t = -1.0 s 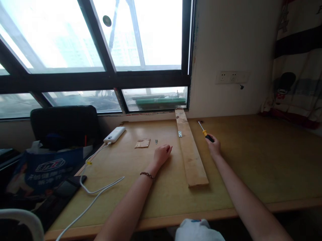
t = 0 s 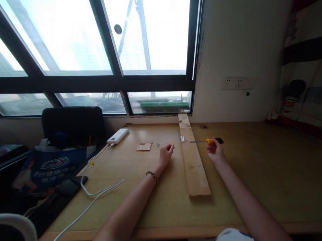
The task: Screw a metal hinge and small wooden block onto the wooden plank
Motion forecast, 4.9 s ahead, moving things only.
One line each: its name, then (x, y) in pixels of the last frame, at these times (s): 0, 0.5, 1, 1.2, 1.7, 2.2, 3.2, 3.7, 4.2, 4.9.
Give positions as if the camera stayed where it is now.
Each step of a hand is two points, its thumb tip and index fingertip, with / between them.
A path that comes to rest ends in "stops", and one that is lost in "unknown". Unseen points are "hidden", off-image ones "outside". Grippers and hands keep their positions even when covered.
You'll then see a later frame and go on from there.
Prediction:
yellow and black screwdriver: (209, 141) (194, 120) (192, 121) stops
left hand: (174, 145)/(174, 150) (183, 137)/(183, 139) (184, 138)/(184, 140) stops
right hand: (212, 138)/(212, 139) (192, 117)/(197, 117) (190, 119)/(195, 118) (189, 119)/(195, 119) (189, 119)/(195, 119) (186, 122)/(191, 119) (188, 120)/(195, 118) (187, 122)/(191, 120) stops

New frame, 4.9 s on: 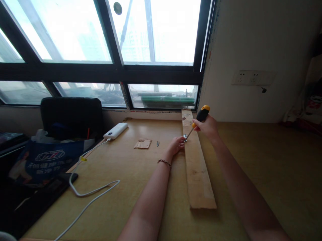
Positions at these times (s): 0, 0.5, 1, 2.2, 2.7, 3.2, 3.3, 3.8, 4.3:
yellow and black screwdriver: (197, 121) (197, 122) (196, 121) (198, 122) (208, 117) (207, 147) stops
right hand: (192, 120)/(198, 118) (192, 120)/(197, 119) (192, 122)/(198, 119) (193, 122)/(201, 118) (203, 116)/(210, 112) (211, 150)/(204, 146) (211, 150)/(204, 146) (210, 150)/(203, 148) (215, 149)/(207, 143)

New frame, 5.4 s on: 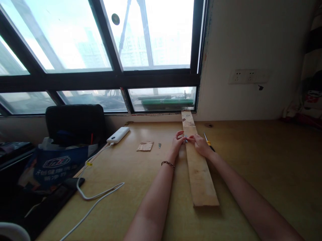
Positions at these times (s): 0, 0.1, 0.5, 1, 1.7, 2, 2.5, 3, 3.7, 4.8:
left hand: (186, 138)/(184, 133) (187, 138)/(186, 135) (187, 138)/(187, 135) (186, 138)/(186, 136) (187, 137)/(186, 135) (186, 137)/(185, 136) (187, 136)/(185, 135) (177, 136)/(175, 136) (189, 143)/(187, 142) (188, 140)/(187, 140)

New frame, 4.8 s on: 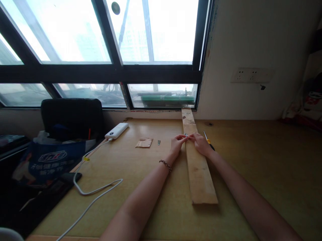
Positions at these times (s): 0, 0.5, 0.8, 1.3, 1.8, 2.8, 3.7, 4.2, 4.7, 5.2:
small dark screw: hidden (185, 135) (181, 134) (171, 138) (162, 142) hidden hidden (161, 142) stops
left hand: (188, 137)/(187, 137) (188, 136)/(187, 136) (183, 134)/(183, 136) (164, 142)/(162, 140) (163, 135)/(160, 137) (163, 142)/(163, 141) (159, 141)/(159, 139) (183, 137)/(183, 138) (184, 139)/(184, 140) (186, 139)/(184, 138)

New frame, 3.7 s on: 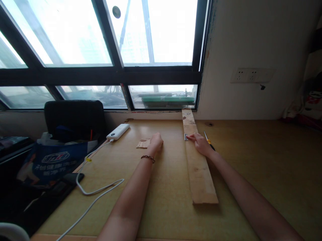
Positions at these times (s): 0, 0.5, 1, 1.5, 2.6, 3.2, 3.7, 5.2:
yellow and black screwdriver: (209, 142) (209, 142) (209, 142) (209, 142) (209, 142) (209, 145) (209, 145) (188, 147)
small metal hinge: (186, 137) (186, 137) (186, 137) (185, 136) (181, 135) (146, 141) (146, 143) (146, 144)
left hand: (160, 141)/(160, 140) (184, 137)/(183, 139) (185, 140)/(184, 140) (186, 139)/(184, 138) (180, 138)/(179, 135) (145, 141)/(145, 140) (144, 144)/(144, 142) (189, 159)/(189, 155)
right hand: (196, 141)/(190, 138) (196, 141)/(190, 138) (196, 140)/(190, 138) (196, 141)/(190, 138) (196, 142)/(187, 134) (215, 151)/(210, 139) (213, 151)/(208, 140) (195, 159)/(196, 152)

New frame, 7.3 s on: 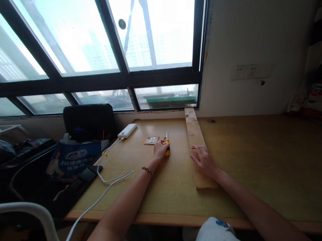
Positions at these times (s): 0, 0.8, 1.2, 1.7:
right hand: (192, 156)/(191, 147) (201, 149)/(200, 143) (203, 148)/(205, 142) (205, 145)/(208, 144)

